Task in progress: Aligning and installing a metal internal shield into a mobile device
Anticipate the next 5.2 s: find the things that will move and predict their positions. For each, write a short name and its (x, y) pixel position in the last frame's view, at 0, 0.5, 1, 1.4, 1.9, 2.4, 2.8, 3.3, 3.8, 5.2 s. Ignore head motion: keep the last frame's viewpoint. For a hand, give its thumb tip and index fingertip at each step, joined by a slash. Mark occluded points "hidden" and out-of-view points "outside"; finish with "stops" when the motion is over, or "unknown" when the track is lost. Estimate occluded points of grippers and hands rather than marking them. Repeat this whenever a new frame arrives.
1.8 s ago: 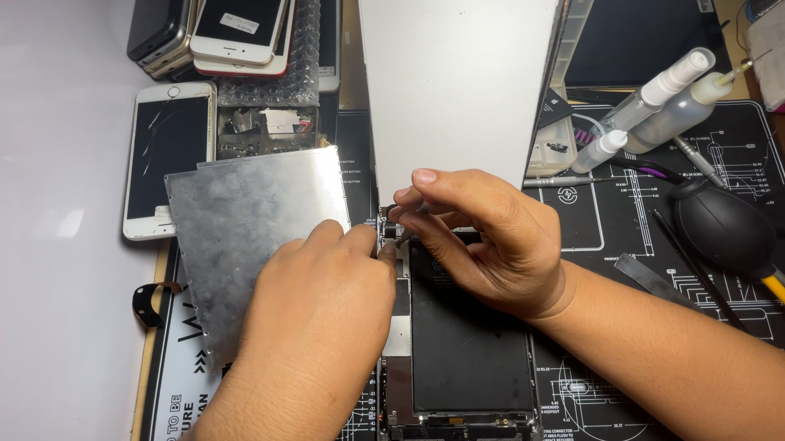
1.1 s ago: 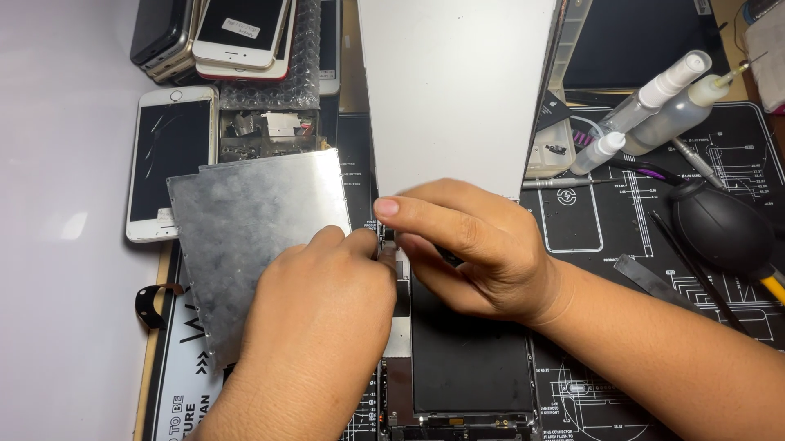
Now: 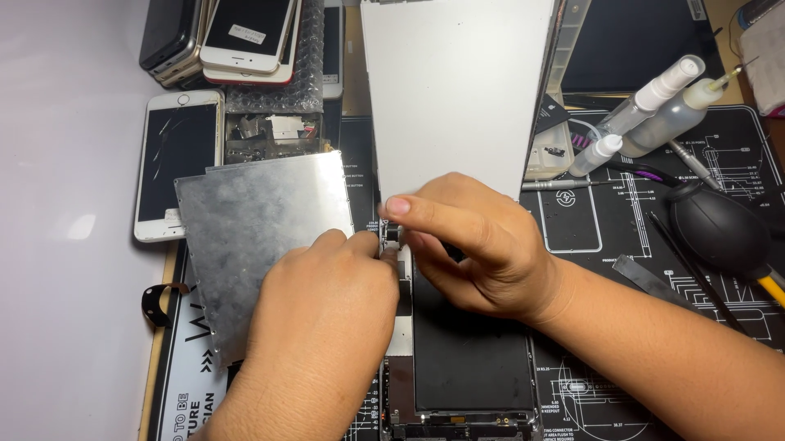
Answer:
left hand: (360, 292)/(372, 286) (362, 289)/(372, 286) (361, 295)/(371, 294) (368, 302)/(382, 302) (369, 304)/(382, 290) (371, 306)/(392, 277) (374, 313)/(395, 279) (377, 312)/(399, 255) (366, 319)/(392, 265) (358, 323)/(390, 274)

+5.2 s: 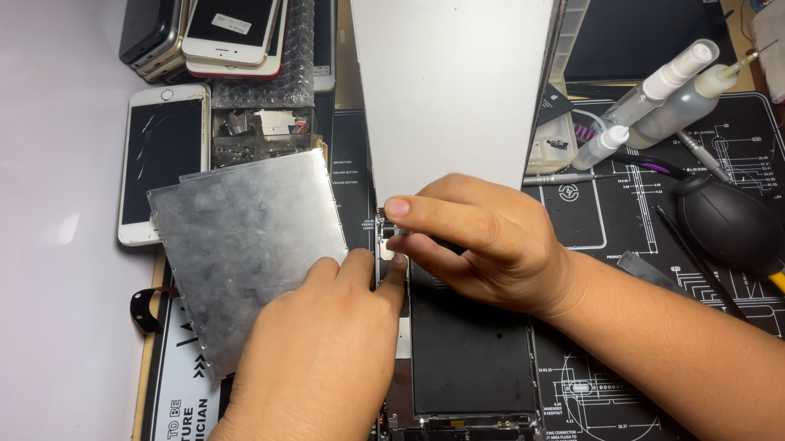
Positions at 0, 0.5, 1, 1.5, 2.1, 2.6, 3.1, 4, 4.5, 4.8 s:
silver metal shield plate: (254, 255) (254, 255) (254, 255) (254, 255) (274, 268) (279, 271) (478, 360) (518, 332) (477, 332) (480, 340)
silver screwdriver with red cap: (400, 233) (395, 234) (399, 229) (408, 228) (467, 221) (534, 240) (599, 440) (641, 409) (583, 413) (590, 425)
left hand: (356, 325)/(388, 274) (364, 323)/(394, 259) (368, 317)/(393, 262) (292, 250)/(286, 264) (289, 238)/(214, 168) (163, 155)/(223, 132) (416, 210)/(421, 198) (350, 212)/(385, 202) (371, 266)/(377, 245) (385, 262)/(379, 247)
right hand: (395, 237)/(400, 203) (405, 237)/(391, 204) (410, 238)/(400, 199) (422, 241)/(419, 204) (459, 234)/(510, 213) (497, 244)/(712, 200) (571, 398)/(536, 343) (603, 328)/(571, 302) (545, 333)/(521, 321) (555, 349)/(526, 330)

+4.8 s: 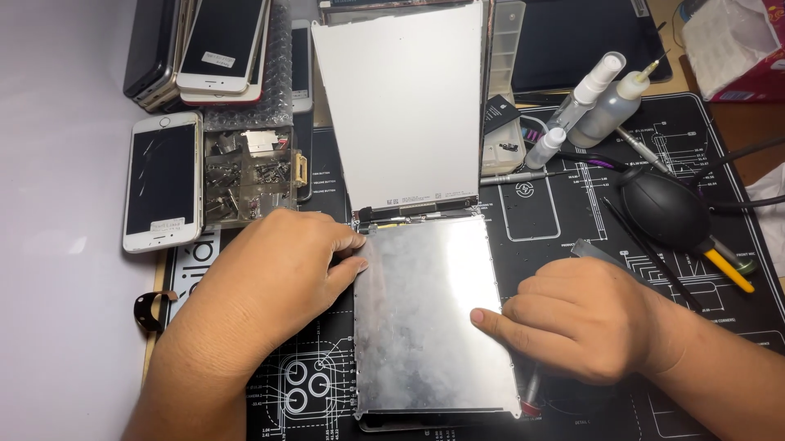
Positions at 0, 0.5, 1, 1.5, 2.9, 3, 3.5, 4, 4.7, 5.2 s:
silver screwdriver with red cap: (534, 388) (534, 384) (533, 393) (532, 397) (516, 362) (516, 363) (514, 362) (515, 362) (516, 362) (521, 379)
left hand: (360, 261)/(357, 249) (380, 296)/(350, 270) (385, 280)/(351, 258) (385, 286)/(350, 255) (369, 295)/(343, 264) (368, 295)/(343, 266) (373, 302)/(340, 277) (345, 279)/(342, 288) (360, 282)/(340, 295) (341, 266)/(348, 294)
right hand: (503, 325)/(479, 310) (501, 365)/(468, 321) (502, 367)/(475, 321) (498, 365)/(510, 342) (484, 343)/(482, 316) (484, 344)/(483, 317) (482, 342)/(485, 319) (485, 344)/(487, 318) (485, 346)/(486, 318) (474, 344)/(472, 315)

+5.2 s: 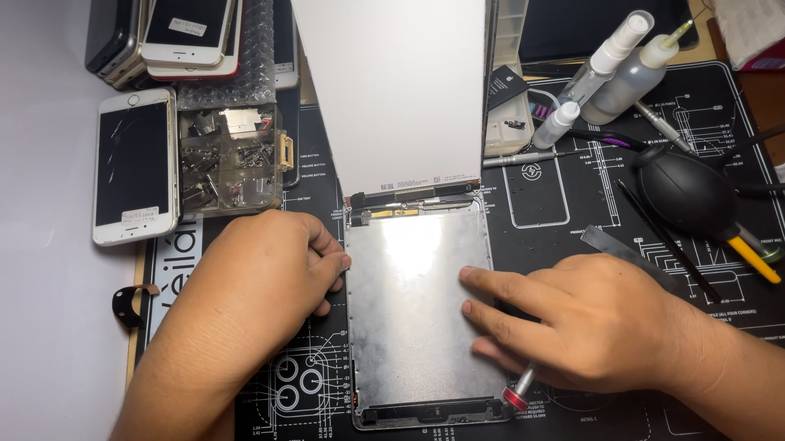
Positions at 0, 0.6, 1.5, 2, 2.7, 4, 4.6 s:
silver screwdriver with red cap: (526, 380) (517, 359) stops
left hand: (331, 257)/(339, 287) (351, 276)/(338, 287) (347, 278)/(340, 286) (350, 278)/(341, 290) (358, 286)/(339, 289) (344, 265)/(333, 248) (355, 256)/(343, 237)
right hand: (475, 342)/(473, 310) (475, 328)/(488, 289) (488, 321)/(493, 288) (483, 325)/(492, 288) (486, 325)/(493, 285) (479, 325)/(484, 281) (482, 328)/(482, 282)

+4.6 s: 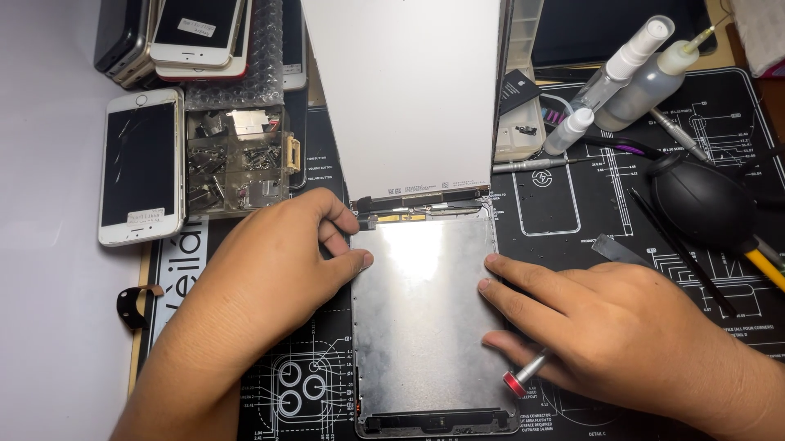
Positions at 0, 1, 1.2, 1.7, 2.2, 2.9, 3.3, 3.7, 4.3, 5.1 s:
silver metal shield plate: (428, 312) (455, 318) (456, 326) (446, 320) (440, 313) (437, 318) stops
silver screwdriver with red cap: (531, 369) (606, 389) (599, 383) (574, 361) (548, 344) (534, 361) (523, 350) (514, 352) (537, 362) (572, 407)
left hand: (363, 260)/(350, 240) (375, 227)/(394, 214) (373, 241)/(380, 212) (356, 253)/(347, 259) (366, 254)/(349, 265) (358, 258)/(344, 246) (411, 281)/(352, 242) (424, 308)/(354, 243) (413, 307)/(354, 260) (404, 344)/(316, 352)
right hand: (490, 337)/(491, 289) (549, 333)/(524, 308) (542, 338)/(515, 309) (525, 329)/(499, 299) (519, 309)/(490, 287) (511, 351)/(487, 297) (528, 337)/(485, 294) (520, 351)/(476, 302) (528, 373)/(478, 303) (524, 382)/(492, 355)

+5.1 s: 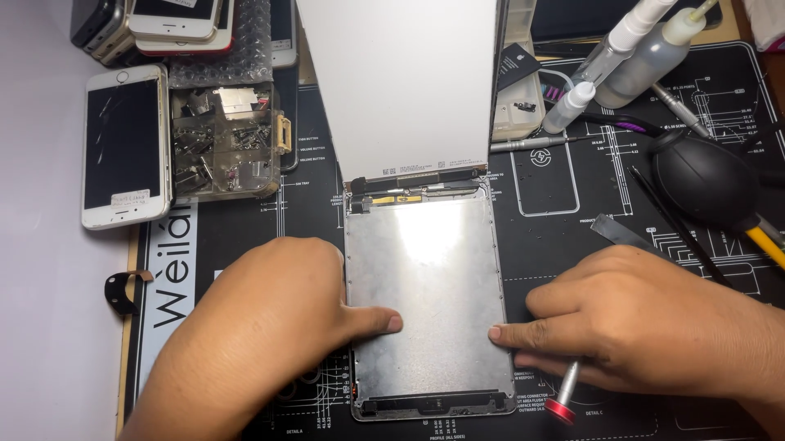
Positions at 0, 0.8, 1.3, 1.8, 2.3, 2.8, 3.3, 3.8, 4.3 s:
silver screwdriver with red cap: (568, 385) (576, 283) (549, 291) (557, 296) (546, 311) (543, 328) (537, 328) (530, 343) (530, 343)
left hand: (398, 326)/(308, 334) (348, 311)/(318, 325) (394, 337)/(312, 328) (388, 334)/(321, 326) (403, 346)/(316, 330) (398, 340)/(324, 316) (404, 343)/(322, 319) (399, 344)/(318, 333) (397, 354)/(326, 322)
right hand: (520, 361)/(488, 335) (524, 268)/(492, 187) (504, 276)/(492, 194) (503, 300)/(496, 227) (496, 334)/(535, 273) (503, 328)/(556, 310) (497, 331)/(544, 306) (499, 323)/(543, 323) (492, 343)/(540, 322)

